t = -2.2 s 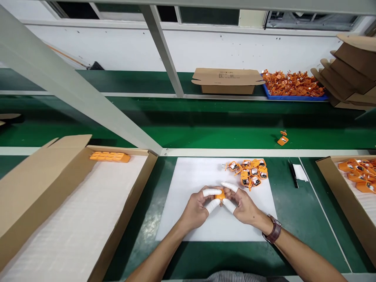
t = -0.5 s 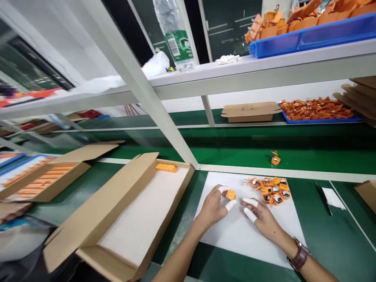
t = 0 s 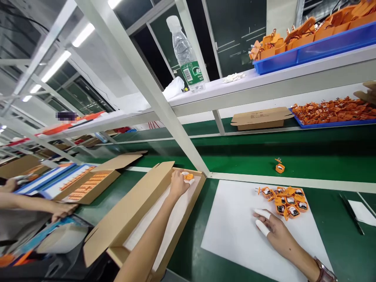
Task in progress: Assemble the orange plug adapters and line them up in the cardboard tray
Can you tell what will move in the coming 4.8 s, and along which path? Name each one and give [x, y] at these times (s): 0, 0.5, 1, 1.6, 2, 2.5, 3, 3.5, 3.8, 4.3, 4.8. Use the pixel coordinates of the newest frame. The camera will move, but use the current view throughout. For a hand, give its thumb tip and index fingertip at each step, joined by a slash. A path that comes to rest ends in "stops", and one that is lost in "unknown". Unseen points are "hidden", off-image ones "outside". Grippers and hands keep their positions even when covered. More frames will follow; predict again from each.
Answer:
orange plug adapter: [280, 168] [280, 168] [280, 168] [262, 165] [267, 191] [253, 209] [255, 210] [253, 214] [251, 218] [251, 215] [253, 214]
left hand: [192, 180]/[189, 176] [190, 180]/[188, 173] [201, 170]/[200, 165] [257, 163]/[255, 163] [253, 197]/[251, 183] [256, 218]/[256, 203] [257, 215]/[260, 208] [254, 219]/[256, 212] [253, 224]/[256, 215] [253, 228]/[258, 218] [255, 226]/[258, 220]
right hand: [258, 221]/[253, 211] [257, 222]/[253, 212] [255, 222]/[251, 217] [257, 224]/[251, 219] [261, 215]/[256, 208] [263, 210]/[261, 206] [267, 226]/[257, 210] [266, 229]/[254, 213] [261, 231]/[253, 214] [252, 231]/[251, 217] [258, 229]/[252, 217]

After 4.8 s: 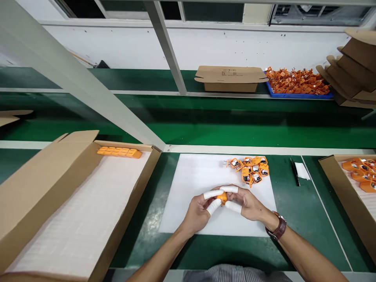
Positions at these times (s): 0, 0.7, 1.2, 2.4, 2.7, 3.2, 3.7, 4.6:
orange plug adapter: [222, 197] [221, 195] [215, 194] [122, 151] [135, 156] [135, 153] [138, 154] [144, 155]
orange plug adapter: [235, 163] [235, 163] [235, 163] [235, 163] [235, 163] [235, 163] [235, 163] [221, 167]
left hand: [222, 201]/[224, 193] [220, 201]/[223, 192] [211, 193]/[214, 186] [136, 154]/[123, 143] [140, 159]/[136, 151] [137, 158]/[132, 149] unknown

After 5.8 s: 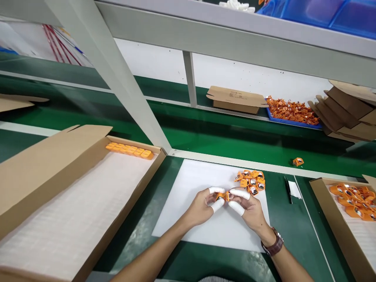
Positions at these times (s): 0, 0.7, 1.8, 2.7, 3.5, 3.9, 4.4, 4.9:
orange plug adapter: [224, 197] [224, 196] [221, 201] [222, 201] [173, 172] [145, 156] [149, 155] [144, 165]
left hand: [224, 201]/[226, 194] [225, 199]/[224, 191] [221, 208]/[224, 201] [219, 204]/[223, 198] [177, 178]/[172, 162] [146, 161]/[145, 152] [145, 161]/[149, 151] [145, 166]/[149, 164]
right hand: [231, 204]/[232, 192] [229, 205]/[226, 196] [222, 206]/[220, 195] [226, 207]/[222, 192] [226, 205]/[222, 194] stops

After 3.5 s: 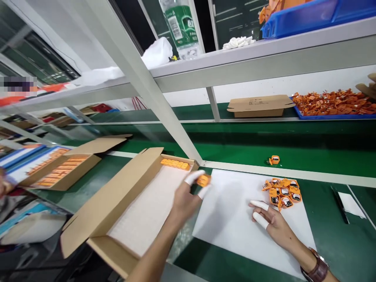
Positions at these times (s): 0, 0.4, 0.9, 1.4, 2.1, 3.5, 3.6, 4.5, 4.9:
orange plug adapter: [203, 180] [184, 167] [186, 167] [183, 175] [189, 167] [243, 218] [248, 216] [249, 209] [250, 208]
left hand: [207, 185]/[202, 172] [185, 171]/[184, 165] [184, 172]/[186, 163] [184, 176]/[187, 174] [183, 174]/[192, 164] [245, 223]/[247, 209] [250, 222]/[251, 208] [248, 214]/[252, 205] [250, 214]/[253, 206]
right hand: [255, 215]/[250, 203] [255, 214]/[249, 204] [255, 214]/[249, 203] [254, 214]/[249, 204] [256, 190]/[247, 179] [252, 226]/[243, 211] [254, 224]/[246, 213] [251, 215]/[248, 205] [254, 216]/[249, 204]

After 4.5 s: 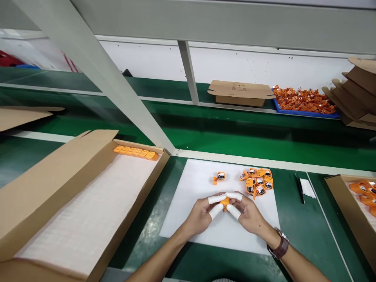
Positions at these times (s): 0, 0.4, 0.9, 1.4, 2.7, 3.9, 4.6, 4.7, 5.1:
orange plug adapter: [226, 202] [227, 200] [227, 201] [228, 203] [154, 156] [158, 157] stops
orange plug adapter: [220, 177] [220, 177] [220, 177] [220, 177] [220, 177] [219, 177] [226, 194] stops
left hand: [225, 207]/[229, 196] [226, 207]/[229, 198] [224, 205]/[228, 197] [227, 210]/[228, 195] [151, 164]/[155, 156] [222, 187]/[225, 176] [229, 197]/[231, 184] [229, 198]/[228, 181] [226, 195]/[225, 187]
right hand: [227, 207]/[225, 197] [230, 208]/[226, 196] [230, 207]/[225, 195] [230, 206]/[226, 193] [231, 207]/[227, 197] [229, 208]/[224, 199] [235, 200]/[227, 195] [234, 201]/[226, 197] [231, 201]/[229, 189]

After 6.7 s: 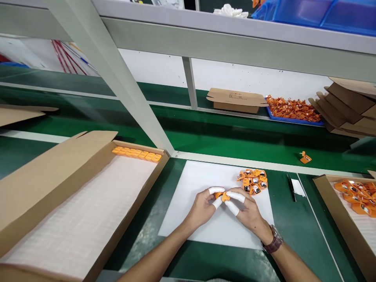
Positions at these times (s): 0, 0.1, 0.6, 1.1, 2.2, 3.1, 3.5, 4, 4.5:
orange plug adapter: [223, 196] [223, 195] [224, 196] [223, 198] [223, 197] [219, 195] [191, 176] [146, 166] [113, 160]
left hand: [223, 199]/[224, 191] [223, 197]/[224, 191] [224, 199]/[226, 190] [223, 202]/[226, 191] [222, 200]/[226, 193] [220, 200]/[223, 186] [191, 184]/[191, 166] unknown
right hand: [229, 203]/[226, 194] [230, 201]/[226, 192] [229, 203]/[223, 193] [224, 202]/[221, 191] [223, 200]/[221, 192] [229, 194]/[223, 190] [228, 198]/[223, 192] [226, 201]/[221, 193] [226, 201]/[222, 194]

